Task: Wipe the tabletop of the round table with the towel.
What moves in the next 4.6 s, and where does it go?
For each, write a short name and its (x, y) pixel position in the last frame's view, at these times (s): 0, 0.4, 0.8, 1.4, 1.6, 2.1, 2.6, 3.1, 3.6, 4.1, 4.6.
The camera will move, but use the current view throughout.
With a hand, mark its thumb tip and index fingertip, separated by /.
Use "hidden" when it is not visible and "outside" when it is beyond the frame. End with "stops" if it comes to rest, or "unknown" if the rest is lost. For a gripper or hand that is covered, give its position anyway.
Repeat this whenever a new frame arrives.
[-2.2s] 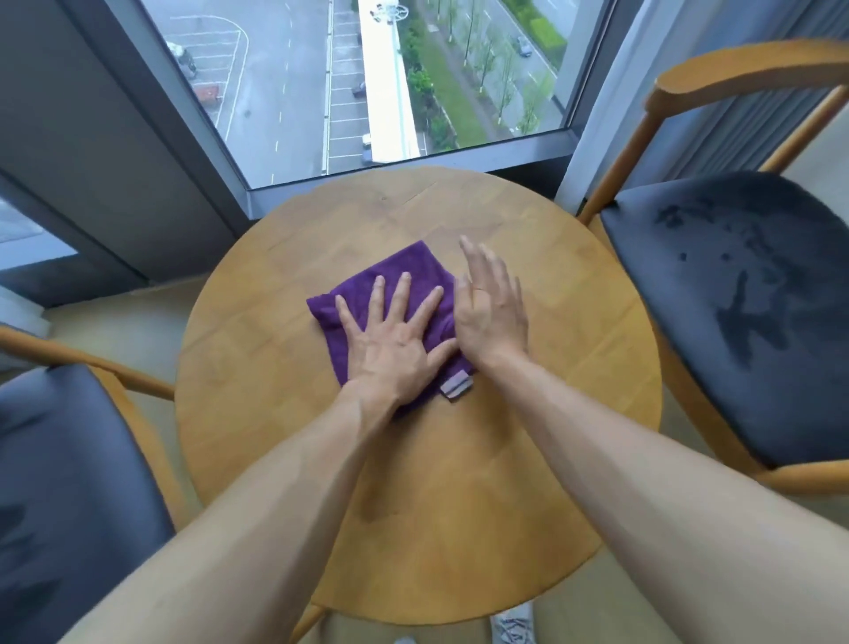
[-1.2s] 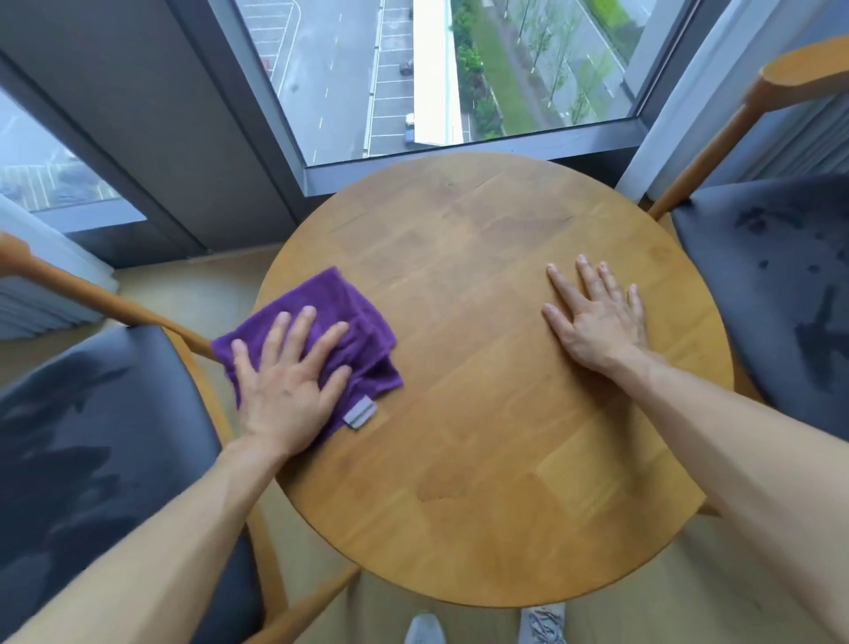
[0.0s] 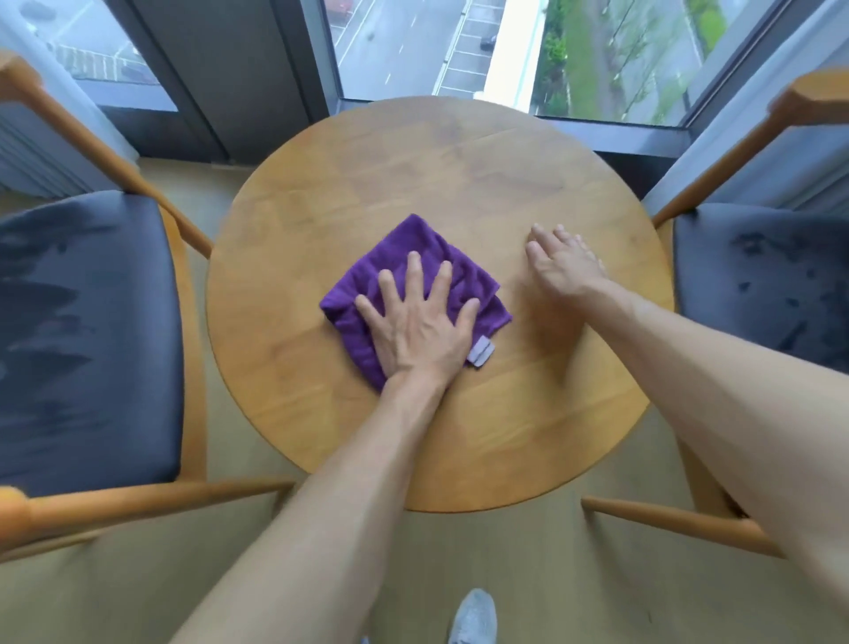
purple towel: (414, 297) (345, 361) (292, 367) (529, 361) (461, 266) (551, 317) (584, 357) (545, 199) (571, 294) (499, 139) (331, 164)
left hand: (471, 305)/(445, 271) (375, 386)/(379, 342) (340, 387)/(321, 341) (562, 403)/(575, 349) (513, 286)/(496, 243) (388, 258)/(391, 226) (384, 265)/(389, 229) (384, 203)/(388, 177) (364, 187)/(369, 167) (334, 139)/(338, 126) (269, 121)/(274, 118)
right hand: (531, 245)/(534, 227) (511, 277)/(507, 237) (477, 317)/(463, 273) (643, 310)/(634, 273) (656, 303)/(649, 263) (490, 296)/(534, 255) (529, 358)/(553, 304) (485, 185)/(518, 152) (511, 317)/(525, 262) (439, 122)/(478, 96) (264, 176)/(272, 142)

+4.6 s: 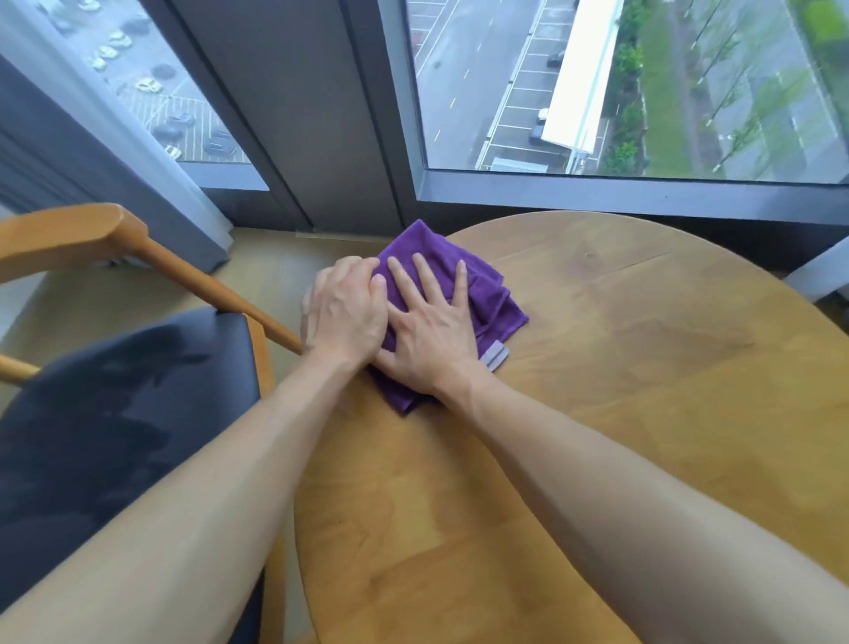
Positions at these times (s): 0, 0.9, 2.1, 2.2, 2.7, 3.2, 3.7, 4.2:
purple towel: (438, 311) (587, 298) (834, 408) (780, 406) (427, 473) (512, 529) (763, 410) (825, 642)
left hand: (372, 275)/(375, 262) (358, 309)/(377, 288) (457, 327)/(450, 305) (450, 318)/(450, 299) (423, 443)/(425, 396) (571, 558)/(512, 456) outside/(819, 358) outside
right hand: (363, 336)/(371, 283) (520, 293)/(543, 243) (743, 390)/(773, 334) (686, 383)/(725, 330) (473, 468)/(464, 415) (710, 451)/(702, 392) outside outside

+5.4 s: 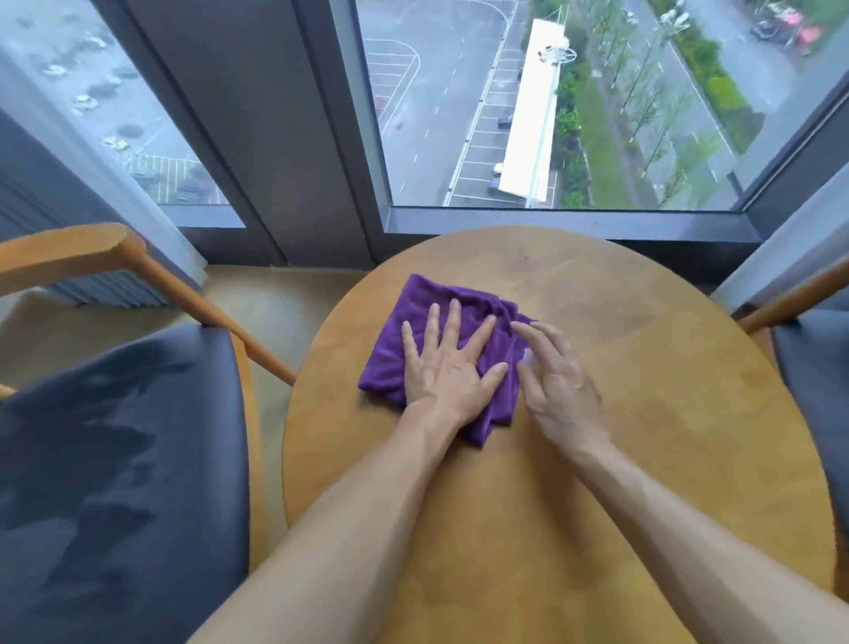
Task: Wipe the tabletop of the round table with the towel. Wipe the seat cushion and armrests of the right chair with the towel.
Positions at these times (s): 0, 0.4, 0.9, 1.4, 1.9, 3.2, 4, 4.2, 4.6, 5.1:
purple towel: (443, 352) (475, 351) (525, 333) (785, 315) outside outside outside outside outside outside
left hand: (504, 359)/(490, 312) (432, 325)/(404, 305) (514, 286)/(526, 286) (791, 278)/(826, 256) outside outside outside outside outside outside
right hand: (525, 363)/(514, 326) (521, 346)/(522, 313) (568, 326)/(556, 301) (839, 266)/(768, 279) outside outside outside outside outside outside

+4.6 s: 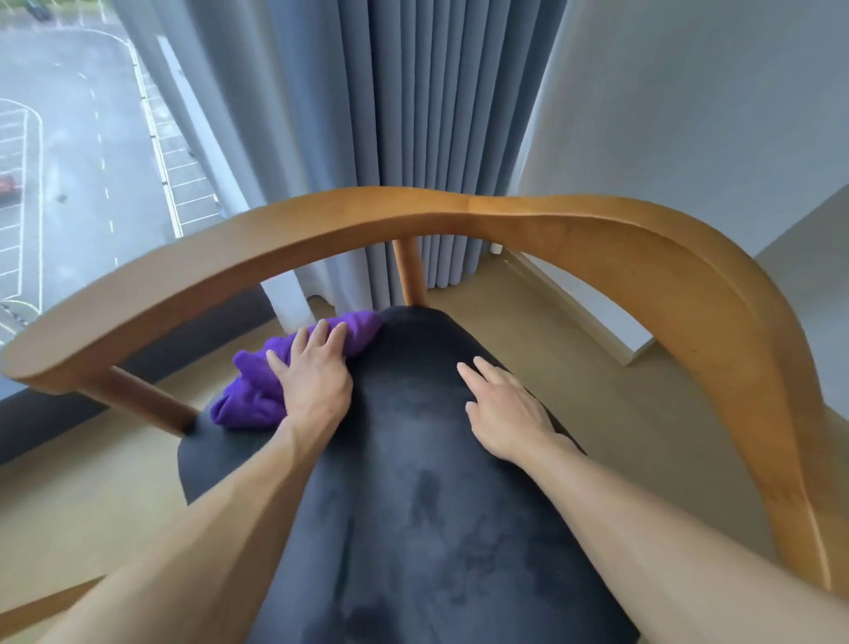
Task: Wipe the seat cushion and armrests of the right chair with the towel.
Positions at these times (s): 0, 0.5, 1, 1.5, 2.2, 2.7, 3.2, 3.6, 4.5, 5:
purple towel: (287, 372) (474, 434) (262, 376) (581, 494) (298, 401) (287, 416) (322, 422) (475, 490) (510, 555) (247, 429)
left hand: (326, 360)/(340, 326) (488, 491)/(530, 478) (296, 389)/(299, 355) (637, 588)/(650, 558) (244, 423)/(269, 390) (329, 459)/(313, 425) (348, 409)/(326, 392) (510, 508)/(507, 448) (525, 562)/(521, 530) (259, 399)/(253, 386)
right hand: (472, 397)/(462, 358) (515, 374)/(508, 347) (505, 382)/(492, 358) (556, 379)/(529, 357) (519, 452)/(500, 421) (512, 452)/(497, 417) (518, 428)/(503, 410) (513, 429)/(498, 414) (530, 447)/(511, 427) (524, 457)/(509, 435)

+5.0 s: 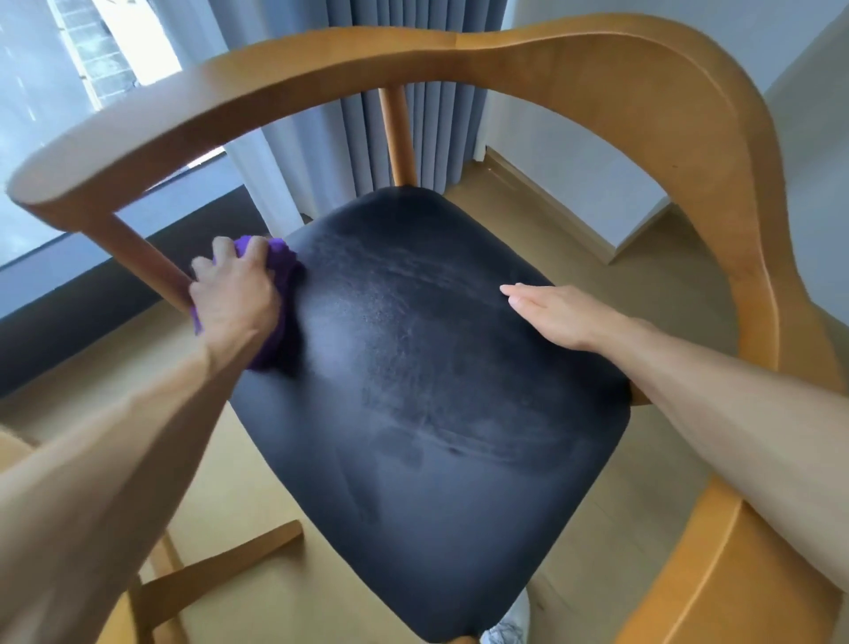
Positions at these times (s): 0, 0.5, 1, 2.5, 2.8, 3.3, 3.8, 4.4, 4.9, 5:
purple towel: (257, 295) (514, 414) (419, 367) (366, 520) (427, 559) (271, 362) (252, 368) (382, 275) (366, 201) (375, 204)
left hand: (266, 265)/(258, 255) (541, 438)/(555, 422) (453, 380)/(451, 359) (400, 529)/(387, 493) (455, 561)/(451, 528) (290, 328)/(268, 310) (244, 352)/(226, 323) (287, 305)/(271, 274) (272, 318)/(244, 297) (270, 318)/(240, 298)
right hand: (519, 297)/(503, 288) (508, 319)/(492, 301) (498, 339)/(485, 331) (485, 366)/(470, 343) (466, 385)/(471, 352) (443, 397)/(447, 335) (421, 391)/(406, 333) (417, 241)/(415, 184) (366, 199)/(360, 159) (364, 200)/(356, 171)

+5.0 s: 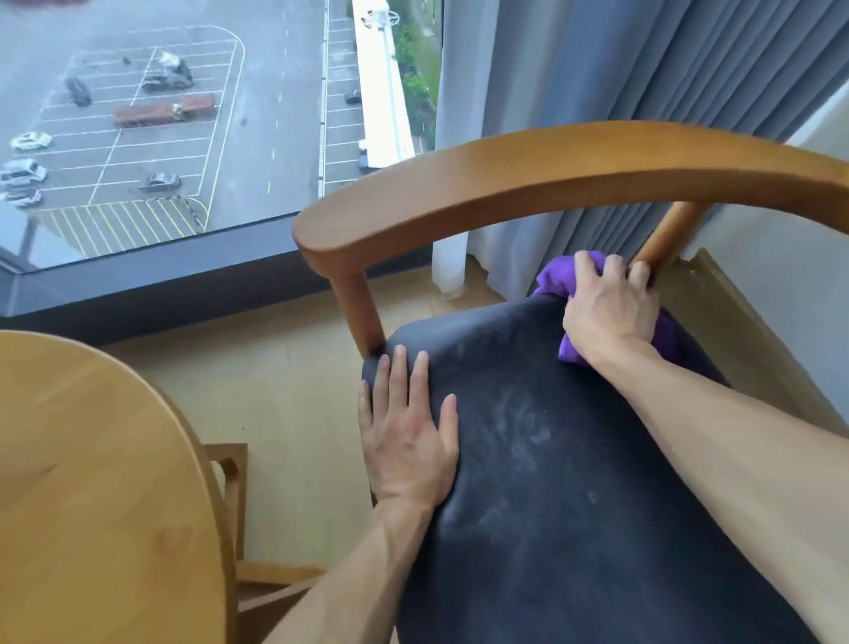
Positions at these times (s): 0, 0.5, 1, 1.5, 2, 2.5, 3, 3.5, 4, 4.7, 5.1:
purple towel: (594, 303) (426, 368) (425, 357) (423, 562) (543, 454) (711, 448) (486, 566) (804, 597) (572, 516) (577, 338) (486, 347)
left hand: (445, 396)/(419, 358) (360, 394)/(378, 370) (338, 403)/(372, 384) (424, 371)/(426, 388) (425, 385)/(415, 418) (460, 395)/(434, 442) (468, 387)/(426, 438) (479, 403)/(443, 442) (478, 399)/(438, 434) (479, 363)/(453, 386) (496, 281)/(470, 287)
right hand: (585, 294)/(586, 260) (407, 381)/(390, 341) (409, 371)/(394, 319) (444, 613)/(407, 595) (551, 467)/(565, 408) (728, 478)/(714, 402) (458, 592)/(464, 529) (836, 613)/(832, 543) (565, 521)/(562, 465) (564, 331)/(580, 296) (511, 339)/(500, 325)

